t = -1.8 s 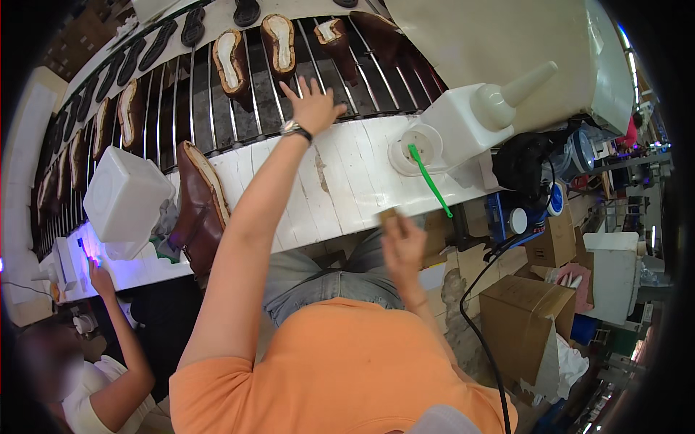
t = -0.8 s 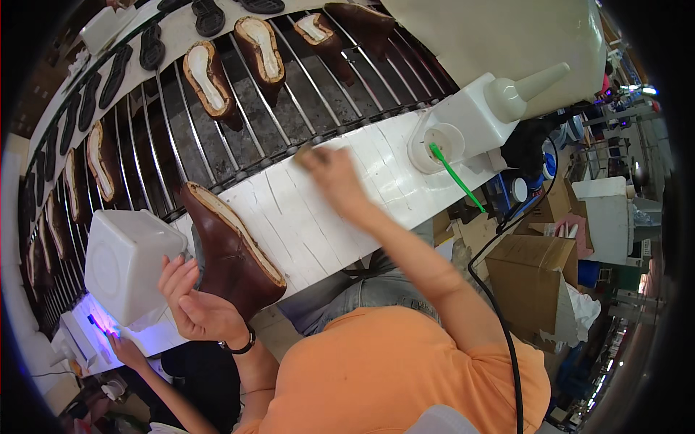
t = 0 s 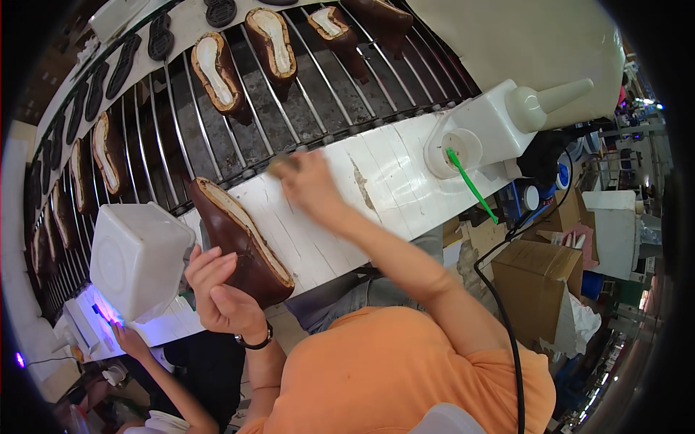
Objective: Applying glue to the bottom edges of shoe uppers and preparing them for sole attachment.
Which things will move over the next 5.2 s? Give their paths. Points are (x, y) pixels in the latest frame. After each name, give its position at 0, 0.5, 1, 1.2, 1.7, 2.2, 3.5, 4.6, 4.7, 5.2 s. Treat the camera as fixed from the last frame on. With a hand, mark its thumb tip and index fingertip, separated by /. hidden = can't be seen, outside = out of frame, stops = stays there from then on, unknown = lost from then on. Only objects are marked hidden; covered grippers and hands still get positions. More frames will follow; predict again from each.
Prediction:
small brown rubber block: (282, 167) (356, 128) (381, 128) (272, 190) (271, 158) (256, 197) (470, 184) (496, 168) stops
green toothbrush: (470, 184) (470, 184) (470, 184) (470, 184) (470, 184) (470, 184) (470, 184) (466, 162) (472, 164) (458, 171)
brown leather boot upper: (243, 244) (243, 244) (243, 244) (243, 244) (243, 244) (243, 244) (290, 219) (356, 243) (359, 245) (369, 237)
left hand: (207, 289)/(227, 262) (190, 286)/(204, 260) (183, 285)/(197, 262) (179, 271)/(193, 246) (170, 211)/(172, 199) (202, 226)/(197, 218) (213, 251)/(198, 216) (389, 236)/(357, 202) (391, 236)/(361, 202) (403, 237)/(349, 215)
right hand: (306, 164)/(301, 151) (358, 145)/(356, 134) (362, 144)/(361, 132) (288, 193)/(287, 176) (282, 180)/(269, 160) (275, 211)/(264, 191) (465, 199)/(471, 184) (470, 175)/(468, 170) (471, 178)/(469, 169) (452, 173)/(443, 166)

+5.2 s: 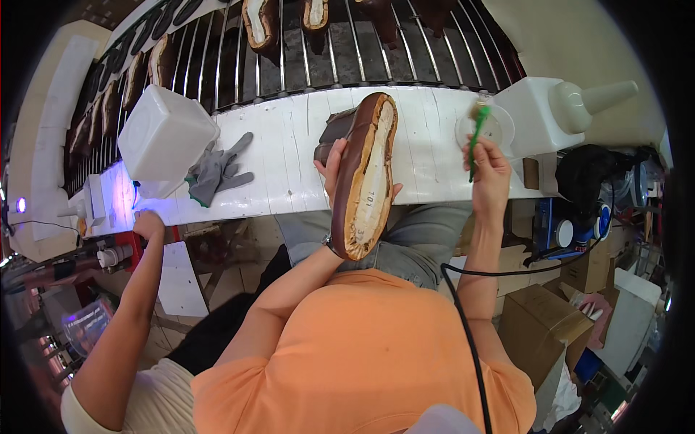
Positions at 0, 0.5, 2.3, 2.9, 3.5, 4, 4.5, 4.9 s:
green toothbrush: (476, 139) (400, 176) (392, 202) (416, 122) hidden hidden hidden hidden
brown leather boot upper: (362, 174) (364, 172) (367, 174) (377, 126) (356, 136) (333, 121) (309, 114) (313, 110)
left hand: (399, 190)/(347, 143) (397, 185)/(343, 154) (394, 196)/(374, 130) (357, 173)/(393, 126) (326, 181)/(364, 120) (302, 165)/(331, 93) (282, 146)/(297, 80) (309, 139)/(311, 107)
right hand: (474, 146)/(467, 138) (407, 187)/(407, 177) (412, 203)/(409, 186) (440, 120)/(439, 100) unknown

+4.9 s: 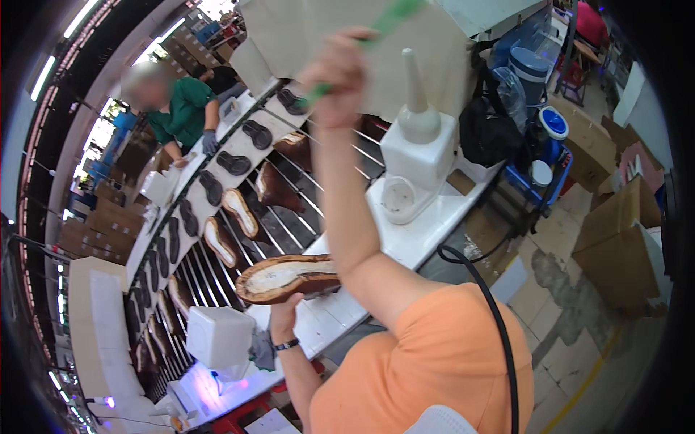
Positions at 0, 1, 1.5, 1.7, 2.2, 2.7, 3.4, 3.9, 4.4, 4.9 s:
green toothbrush: (364, 46) (412, 195) (414, 216) (372, 238) (333, 271) (322, 258) (311, 242) (416, 198) (409, 201) (355, 263)
brown leather boot upper: (288, 279) (306, 260) (314, 283) (326, 286) (332, 284) (327, 266) (322, 269) (295, 265) (314, 305) (335, 287)
left hand: (303, 294)/(293, 274) (328, 276)/(308, 261) (338, 280)/(297, 259) (338, 285)/(311, 266) (354, 302)/(321, 267) (339, 299)/(332, 266) (338, 301)/(323, 258) (285, 279)/(290, 264) (284, 301)/(310, 284) (299, 281)/(318, 269)
right hand: (361, 46)/(377, 36) (423, 195)/(427, 188) (428, 216)/(431, 217) (383, 249)/(380, 247) (346, 273)/(340, 267) (330, 239)/(323, 233) (325, 242)/(324, 235) (426, 200)/(430, 195) (424, 205)/(428, 204) (364, 258)/(361, 255)

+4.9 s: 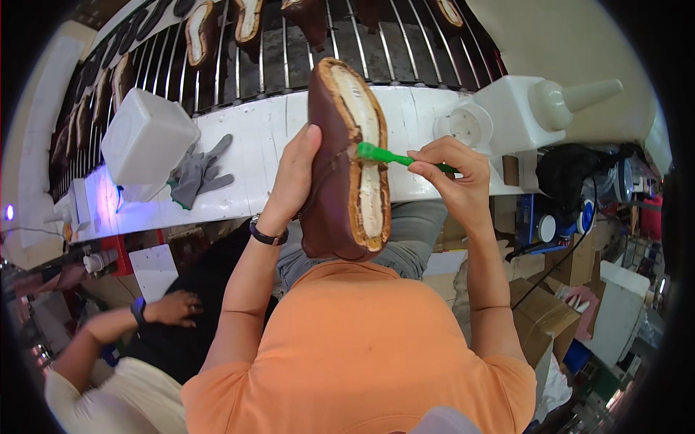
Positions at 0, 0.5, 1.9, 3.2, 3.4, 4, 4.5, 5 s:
green toothbrush: (402, 159) (408, 63) (404, 169) (406, 202) (387, 168) (412, 142) (387, 81) (405, 134)
brown leather boot upper: (345, 163) (360, 162) (348, 147) (382, 227) (382, 219) (341, 168) (332, 149) (308, 136)
left hand: (310, 126)/(336, 125) (358, 158)/(344, 121) (322, 104)/(343, 104) (392, 208)/(425, 237) (387, 195)/(419, 231) (346, 129)/(382, 154) (316, 101)/(335, 106) (322, 202)/(281, 141)
right hand: (416, 164)/(417, 158) (425, 81)/(430, 80) (419, 170)/(423, 163) (417, 190)/(416, 171) (405, 173)/(408, 158) (426, 142)/(424, 134) (407, 94)/(408, 85) (412, 151)/(412, 150)

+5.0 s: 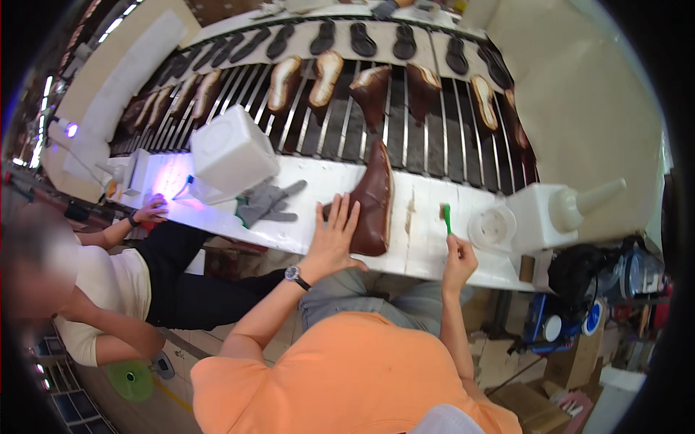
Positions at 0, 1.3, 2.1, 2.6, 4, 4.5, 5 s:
green toothbrush: (447, 222) (452, 230) (450, 240) (455, 247) (460, 230) (461, 237) (463, 237)
brown leather boot upper: (369, 204) (249, 85) stops
brown leather boot upper: (285, 86) (285, 86) (285, 86) (285, 86) (282, 80) (291, 83) (309, 89)
left hand: (367, 261)/(353, 200) (215, 60)/(210, 72) (256, 100)/(237, 65) (218, 73)/(203, 55) (310, 91)/(271, 85) (311, 74)/(294, 62) (327, 111)/(318, 90)
right hand: (450, 238)/(450, 237) (456, 247)/(456, 246) (452, 254)/(454, 252) (456, 259)/(457, 258) (461, 246)/(464, 243) (461, 252)/(463, 251) (463, 251)/(465, 249)

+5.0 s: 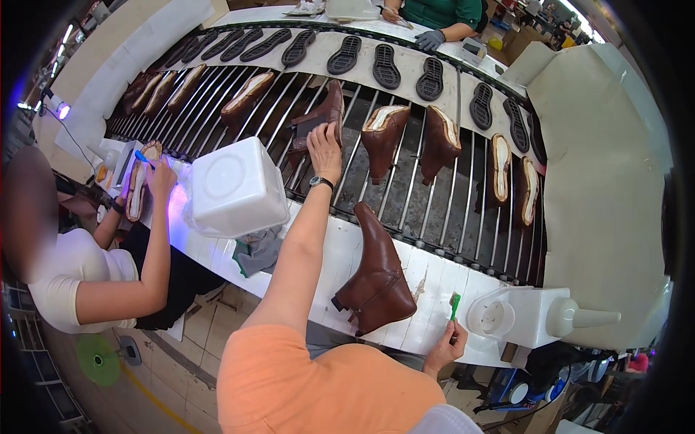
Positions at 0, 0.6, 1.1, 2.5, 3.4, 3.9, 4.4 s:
green toothbrush: (454, 310) (455, 312) (455, 312) (462, 322) (489, 329) (421, 357) (441, 302)
brown leather boot upper: (376, 277) (376, 277) (376, 277) (376, 277) (362, 312) (384, 322) (390, 326)
brown leather boot upper: (320, 117) (322, 116) (326, 121) (357, 132) stops
left hand: (336, 147)/(331, 124) (338, 114)/(326, 87) (339, 118)/(342, 88) (338, 163)/(324, 150) (395, 338)/(393, 296) (398, 332)/(396, 300) (404, 333)/(394, 313)
right hand: (451, 324)/(453, 322) (451, 326)/(454, 325) (453, 327)/(455, 324) (459, 330)/(464, 329) (491, 334)/(486, 333) (424, 363)/(428, 355) (443, 315)/(445, 314)

